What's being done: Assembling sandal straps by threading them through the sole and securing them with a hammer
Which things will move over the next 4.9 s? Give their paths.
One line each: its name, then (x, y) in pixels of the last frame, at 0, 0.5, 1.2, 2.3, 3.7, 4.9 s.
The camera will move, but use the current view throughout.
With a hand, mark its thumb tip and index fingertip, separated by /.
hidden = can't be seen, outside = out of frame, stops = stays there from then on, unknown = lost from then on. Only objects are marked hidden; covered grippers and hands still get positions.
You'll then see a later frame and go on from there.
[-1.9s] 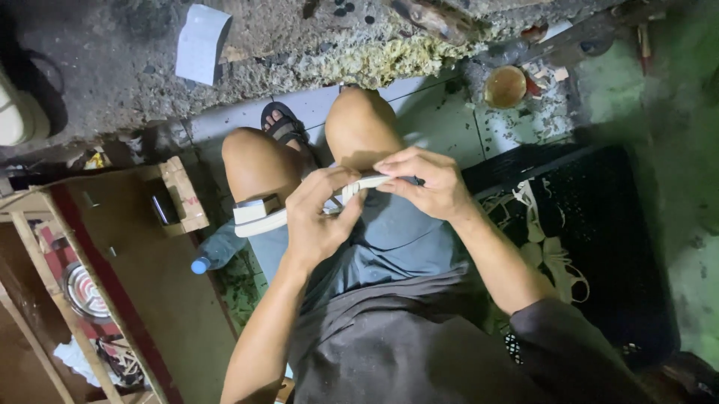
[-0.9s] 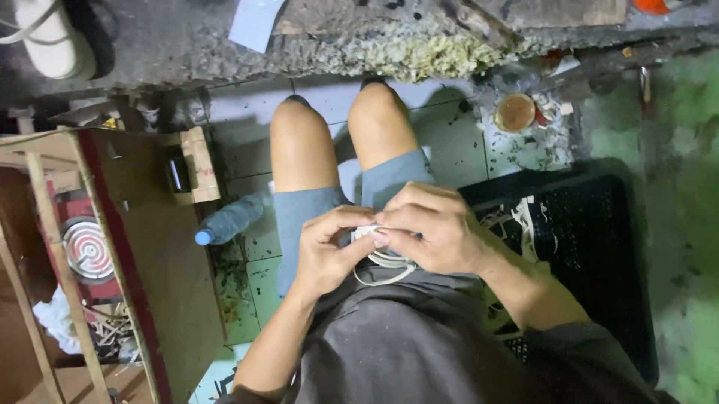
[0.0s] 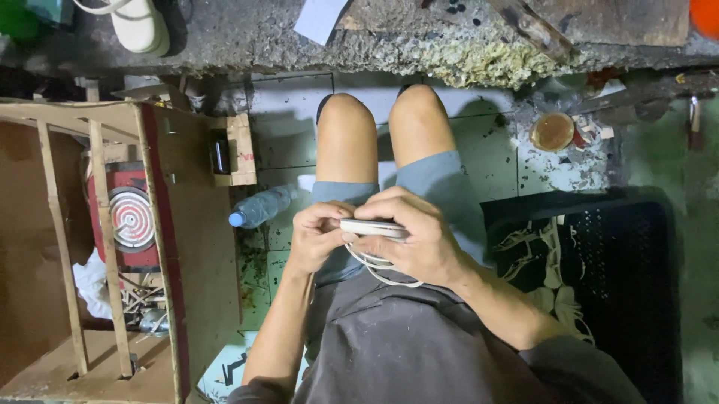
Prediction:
cream strappy sandal with dark sole: (373, 233) (349, 231) (343, 227) (374, 195) stops
left hand: (354, 235)/(344, 217) (350, 229)/(324, 209) (335, 226)/(304, 205) (346, 200)/(346, 184) (336, 202)/(339, 192) (350, 210)/(348, 192)
right hand: (351, 239)/(355, 212) (329, 224)/(332, 210) (317, 218)/(318, 207) (370, 204)/(364, 167) (359, 200)/(361, 177) (354, 196)/(349, 189)

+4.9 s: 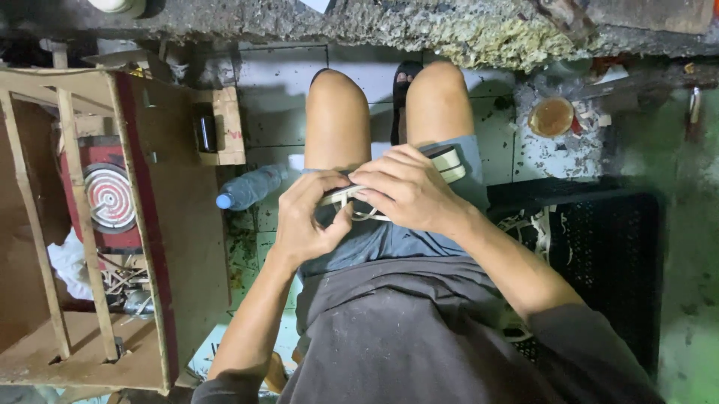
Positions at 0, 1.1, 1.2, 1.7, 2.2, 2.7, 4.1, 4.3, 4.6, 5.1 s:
cream strappy sandal with dark sole: (382, 186) (371, 188) (373, 187) (382, 183) (385, 178) (394, 175) (403, 177) stops
left hand: (352, 203)/(351, 185) (334, 196)/(341, 187) (339, 195)/(343, 190) (336, 194)/(346, 177) (375, 188)/(368, 171) (381, 184)/(372, 170) (416, 179)/(402, 164) (412, 186)/(406, 166) (430, 187)/(413, 168) (426, 183)/(414, 172)
right hand: (357, 188)/(351, 180) (348, 194)/(343, 185) (347, 192)/(345, 186) (372, 191)/(372, 157) (389, 177)/(382, 168) (413, 187)/(403, 160) (425, 179)/(421, 164) (436, 180)/(422, 164) (434, 181)/(422, 168) (432, 180)/(430, 174)

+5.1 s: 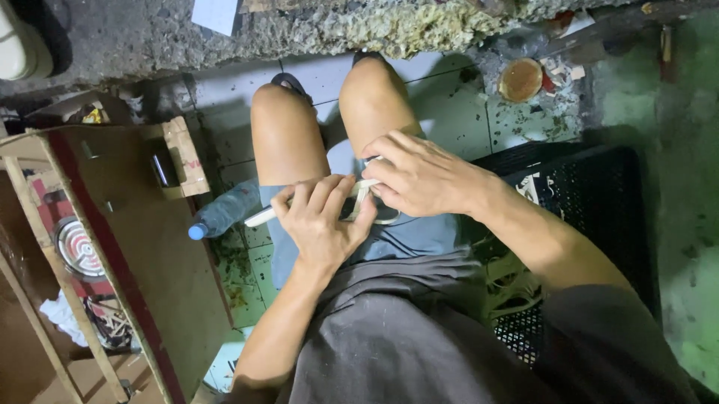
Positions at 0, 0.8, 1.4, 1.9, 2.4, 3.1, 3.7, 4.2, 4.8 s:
cream strappy sandal with dark sole: (343, 193) (365, 189) (324, 227) (284, 248) (272, 241) (313, 209) (316, 205) (319, 248) (350, 214)
dark metal hammer-like tool with yellowish band: (489, 4) (489, 4) (489, 4) (489, 4) (489, 4) (489, 4) (489, 4) (489, 4) (406, 215)
left hand: (368, 191)/(354, 182) (390, 205)/(357, 171) (339, 236)/(296, 195) (292, 251)/(181, 204) (279, 252)/(178, 211) (304, 221)/(256, 184) (229, 171)/(273, 185) (271, 195)/(280, 193) (325, 123)/(350, 130)
right hand: (377, 186)/(373, 179) (372, 239)/(375, 159) (308, 259)/(300, 233) (254, 313)/(236, 259) (228, 288)/(218, 268) (273, 225)/(238, 204) (336, 217)/(329, 185) (384, 8)/(378, 6) (357, 200)/(348, 186)

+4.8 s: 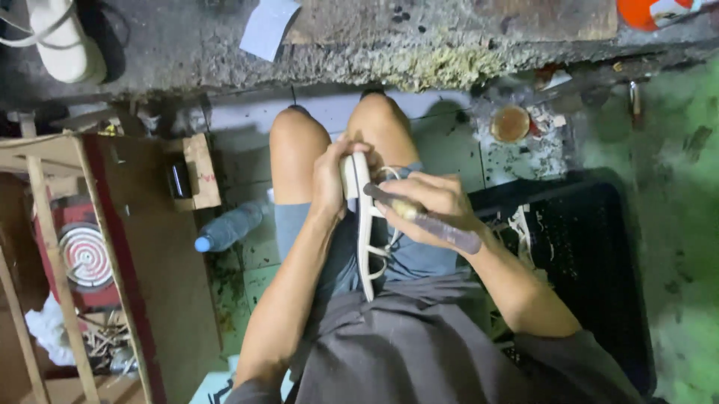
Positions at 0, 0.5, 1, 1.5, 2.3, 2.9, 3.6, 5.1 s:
cream strappy sandal with dark sole: (364, 224) (367, 223) (371, 225) (369, 208) (376, 190) (377, 212) (379, 215) (362, 176)
dark metal hammer-like tool with yellowish band: (425, 219) (424, 216) (410, 140) (454, 112) (469, 192) (462, 195) (456, 166) (419, 150)
left hand: (349, 140)/(369, 147) (351, 142)/(371, 148) (349, 144)/(366, 151) (344, 121)/(370, 137) (350, 140)/(395, 169) (345, 171)/(391, 180) (345, 179)/(386, 179) (359, 210)/(352, 182)
right hand: (380, 204)/(374, 189) (386, 198)/(384, 191) (384, 176)/(394, 167) (396, 122)/(398, 107) (407, 185)/(412, 181) (410, 204)/(407, 202) (399, 201)/(396, 188) (378, 186)/(378, 176)

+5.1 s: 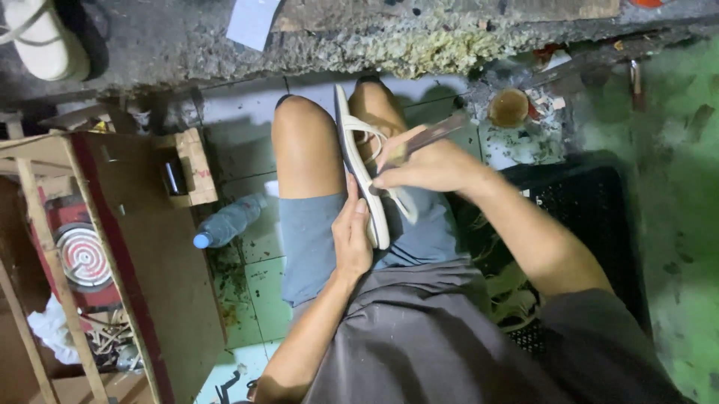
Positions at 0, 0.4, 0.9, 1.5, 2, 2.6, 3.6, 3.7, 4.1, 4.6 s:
cream strappy sandal with dark sole: (361, 171) (366, 170) (348, 180) (344, 186) (347, 185) (353, 185) (385, 238) (384, 243) (363, 257) (348, 256)
dark metal hammer-like tool with yellowish band: (418, 141) outside (525, 21) stops
left hand: (358, 205)/(351, 177) (329, 221)/(341, 190) (328, 190)/(331, 176) (338, 198)/(334, 183) (335, 201)/(335, 183) (385, 186)/(387, 167) (387, 240)/(352, 166) (382, 244)/(347, 171) (357, 252)/(314, 181) (344, 260)/(299, 184)
right hand: (377, 181)/(377, 170) (399, 30)/(396, 13) (365, 176)/(363, 165) (349, 186)/(354, 176) (373, 182)/(360, 173) (391, 178)/(389, 168) (372, 233)/(372, 224) (367, 232)/(368, 233) (337, 247)/(343, 242) (327, 261)/(329, 250)

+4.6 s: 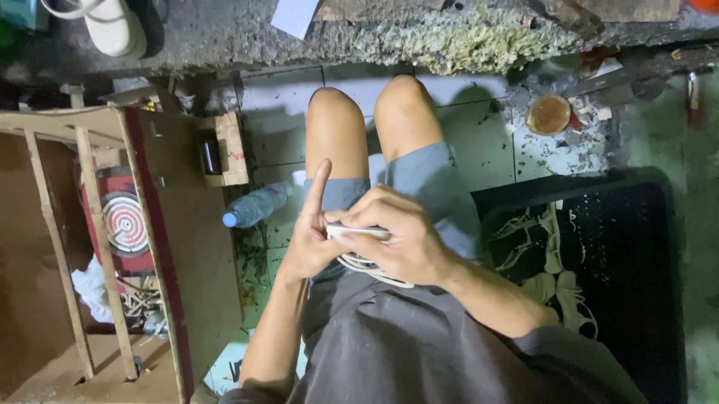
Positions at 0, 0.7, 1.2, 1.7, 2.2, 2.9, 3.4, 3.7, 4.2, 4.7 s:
cream strappy sandal with dark sole: (362, 238) (389, 240) (381, 238) (357, 203) (350, 212) (373, 211) (374, 202) (386, 200) (379, 200) (369, 192)
left hand: (358, 244)/(321, 167) (393, 245)/(355, 161) (381, 240)/(345, 164) (330, 210)/(317, 190) (320, 215)/(314, 197) (333, 209)/(336, 195) (348, 202)/(354, 191) (347, 197)/(350, 185) (347, 200)/(349, 187) (379, 201)/(371, 179)
right hand: (341, 238)/(344, 227) (368, 248)/(366, 209) (366, 228)/(367, 219) (339, 213)/(334, 182) (338, 224)/(326, 194) (403, 233)/(373, 193) (368, 205)/(372, 188) (419, 220)/(396, 176) (395, 204)/(405, 196) (390, 197)/(388, 182)

